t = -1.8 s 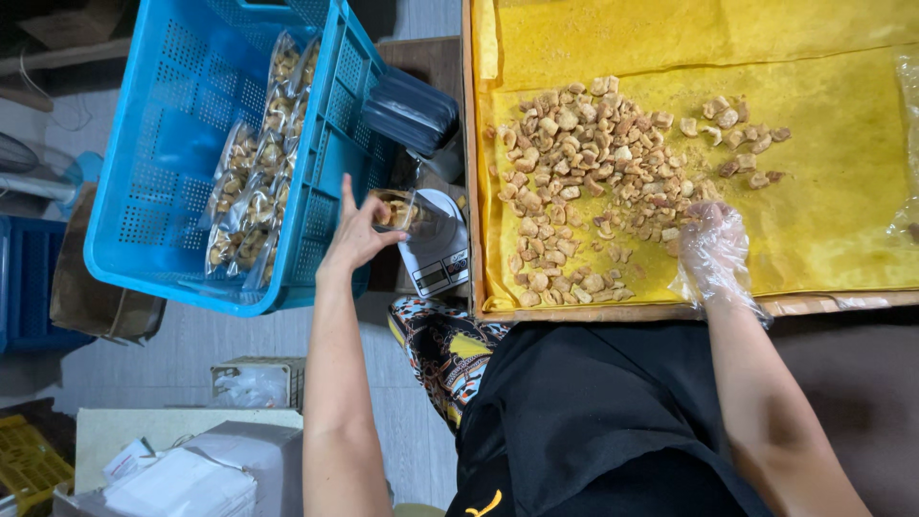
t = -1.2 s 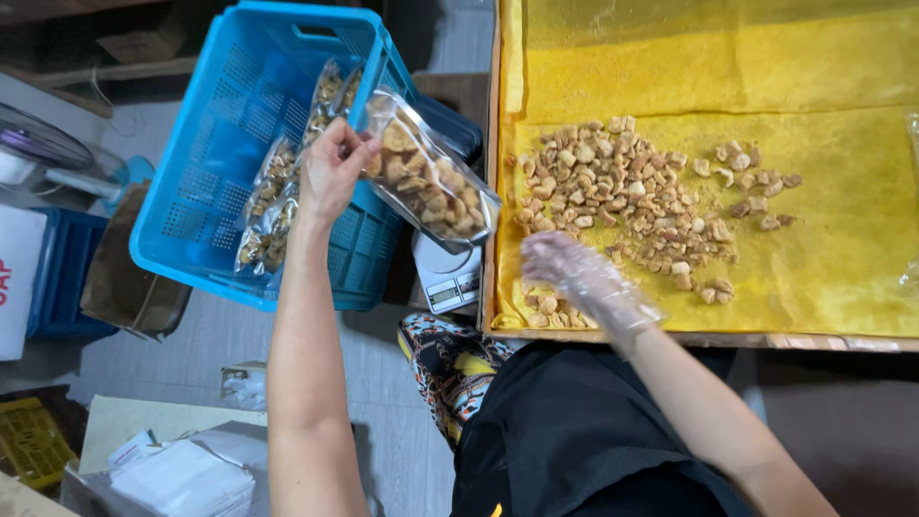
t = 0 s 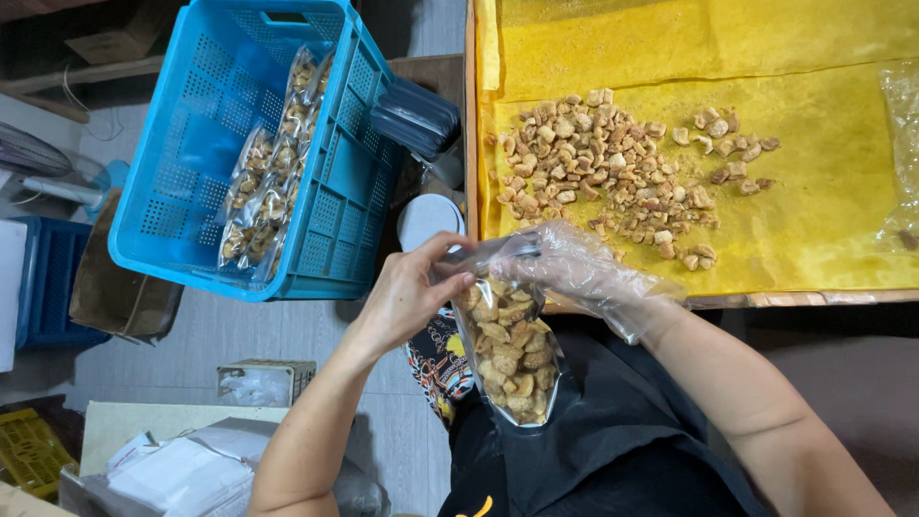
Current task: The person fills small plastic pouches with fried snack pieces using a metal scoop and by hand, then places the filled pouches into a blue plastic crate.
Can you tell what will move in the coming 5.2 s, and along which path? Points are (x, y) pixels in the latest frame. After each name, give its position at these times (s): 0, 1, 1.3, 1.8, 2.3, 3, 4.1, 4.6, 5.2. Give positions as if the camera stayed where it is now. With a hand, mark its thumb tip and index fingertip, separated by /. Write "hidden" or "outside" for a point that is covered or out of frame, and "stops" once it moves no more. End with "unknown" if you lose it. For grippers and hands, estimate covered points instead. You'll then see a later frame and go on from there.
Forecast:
clear pouch filled with fried snacks: (508, 339) (509, 325) (492, 331) (368, 245) (176, 87) (265, 126) (276, 115) stops
empty silvery plastic pouch: hidden hidden hidden hidden hidden hidden (418, 135) (418, 147) (481, 135)
left hand: (467, 280)/(464, 254) (451, 271)/(439, 272) (434, 272)/(443, 237) (324, 242)/(344, 209) (159, 115)/(153, 67) (256, 135)/(259, 119) (408, 149)/(372, 146) (408, 167)/(410, 170) (513, 171)/(510, 177)
right hand: (497, 273)/(496, 267) (516, 246)/(513, 238) (496, 252)/(503, 259) (363, 200)/(342, 193) (201, 65)/(178, 53) (270, 101)/(258, 99) (462, 105)/(455, 96) (512, 150)/(502, 136) (553, 169)/(544, 158)

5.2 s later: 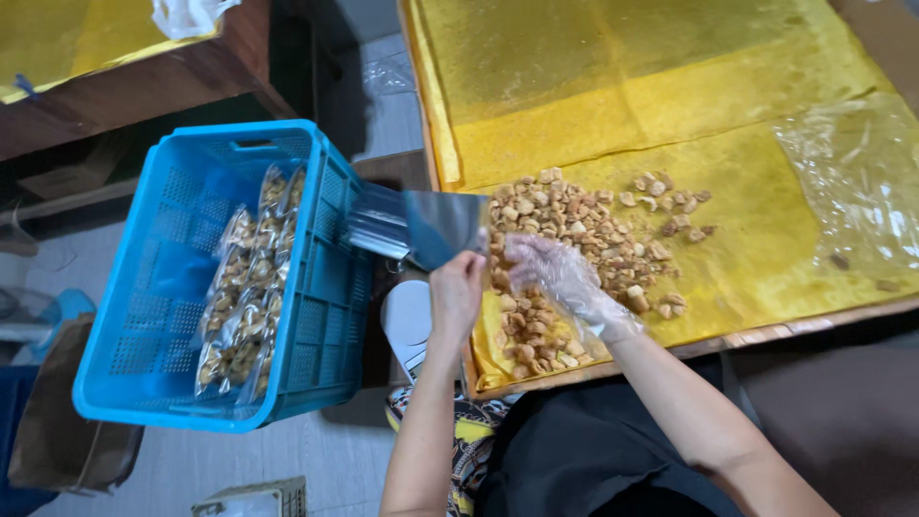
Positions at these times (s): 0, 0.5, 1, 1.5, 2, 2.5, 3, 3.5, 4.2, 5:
empty silvery plastic pouch: (445, 227) (534, 259) (542, 238) (532, 239) (548, 237) (542, 252) (552, 250) (554, 248) (564, 248) (562, 239)
left hand: (481, 256)/(479, 260) (561, 290)/(550, 297) (556, 281)/(559, 277) (540, 296)/(547, 248) (546, 282)/(518, 236) (479, 244)/(480, 244) (484, 249)/(482, 255) (475, 247)/(475, 247) (489, 251)/(491, 262) (537, 243)/(569, 226)
right hand: (518, 250)/(507, 237) (570, 284)/(558, 290) (562, 279)/(558, 284) (567, 254)/(559, 265) (558, 261)/(563, 242) (594, 252)/(592, 233) (614, 248)/(612, 237) (613, 249)/(609, 244) (639, 237)/(641, 225) (610, 238)/(597, 213)

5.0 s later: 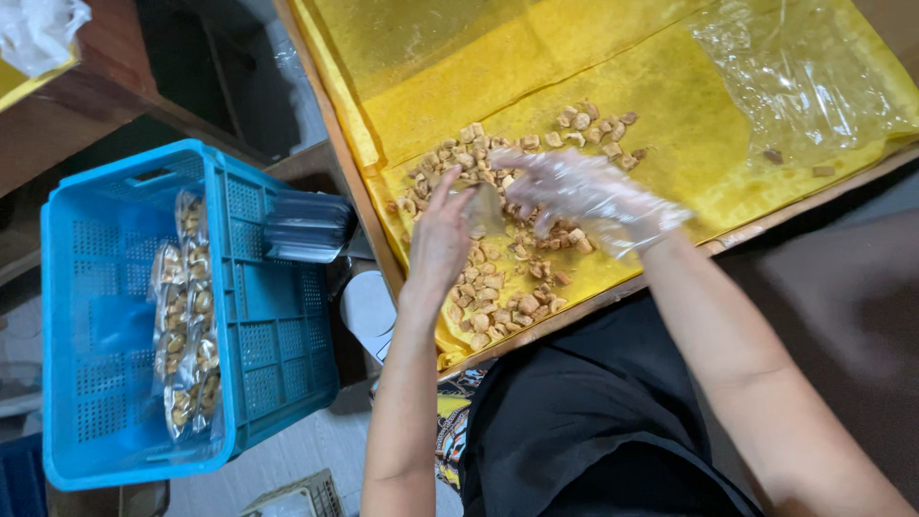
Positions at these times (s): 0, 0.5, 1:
empty silvery plastic pouch: (481, 208) (450, 225) (463, 231)
left hand: (456, 219)/(484, 194) (424, 244)/(431, 197) (438, 252)/(450, 205)
right hand: (524, 197)/(509, 173) (604, 245)/(605, 230) (572, 239)/(565, 229)

